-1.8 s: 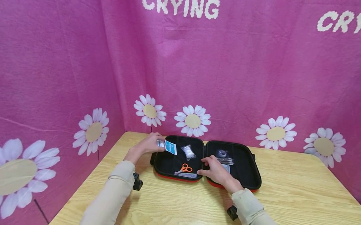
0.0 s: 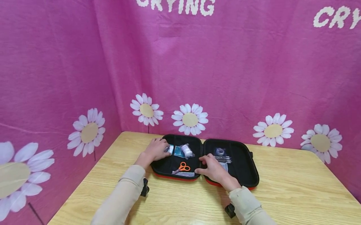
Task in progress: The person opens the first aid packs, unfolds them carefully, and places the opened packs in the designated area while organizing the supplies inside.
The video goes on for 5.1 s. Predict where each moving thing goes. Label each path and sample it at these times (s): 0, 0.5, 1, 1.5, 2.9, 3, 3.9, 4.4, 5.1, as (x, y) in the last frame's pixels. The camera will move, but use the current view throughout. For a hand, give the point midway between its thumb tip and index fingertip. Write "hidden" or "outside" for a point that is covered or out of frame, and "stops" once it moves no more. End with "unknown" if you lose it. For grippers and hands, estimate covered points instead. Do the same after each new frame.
teal and white wipe packet: (177, 151) (178, 151) (187, 149) stops
wrapped white gauze roll: (187, 151) (187, 151) (187, 151) (187, 151) (182, 149) (179, 148) (163, 151) (170, 154) (179, 155)
left hand: (172, 149) (174, 150) (178, 148) (176, 143) (183, 145) (180, 145) (164, 147) (171, 152) (177, 151)

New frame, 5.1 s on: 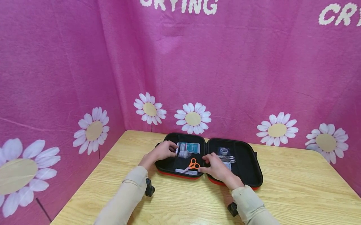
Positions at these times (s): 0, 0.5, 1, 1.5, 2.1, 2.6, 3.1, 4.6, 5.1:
orange-handled scissors: (191, 166) (191, 166) (191, 166) (191, 166) (191, 166) (191, 166) (195, 167) (176, 153) (166, 154)
left hand: (180, 150) (180, 151) (181, 152) (176, 144) (191, 149) (197, 159) (197, 161) (176, 149) (168, 149)

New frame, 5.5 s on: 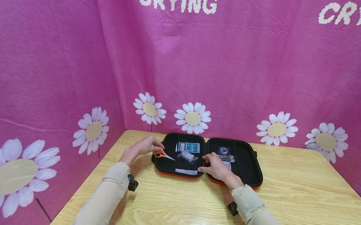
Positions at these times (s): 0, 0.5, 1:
orange-handled scissors: (164, 155) (163, 158) (173, 160)
left hand: (167, 149) (165, 154) (175, 156)

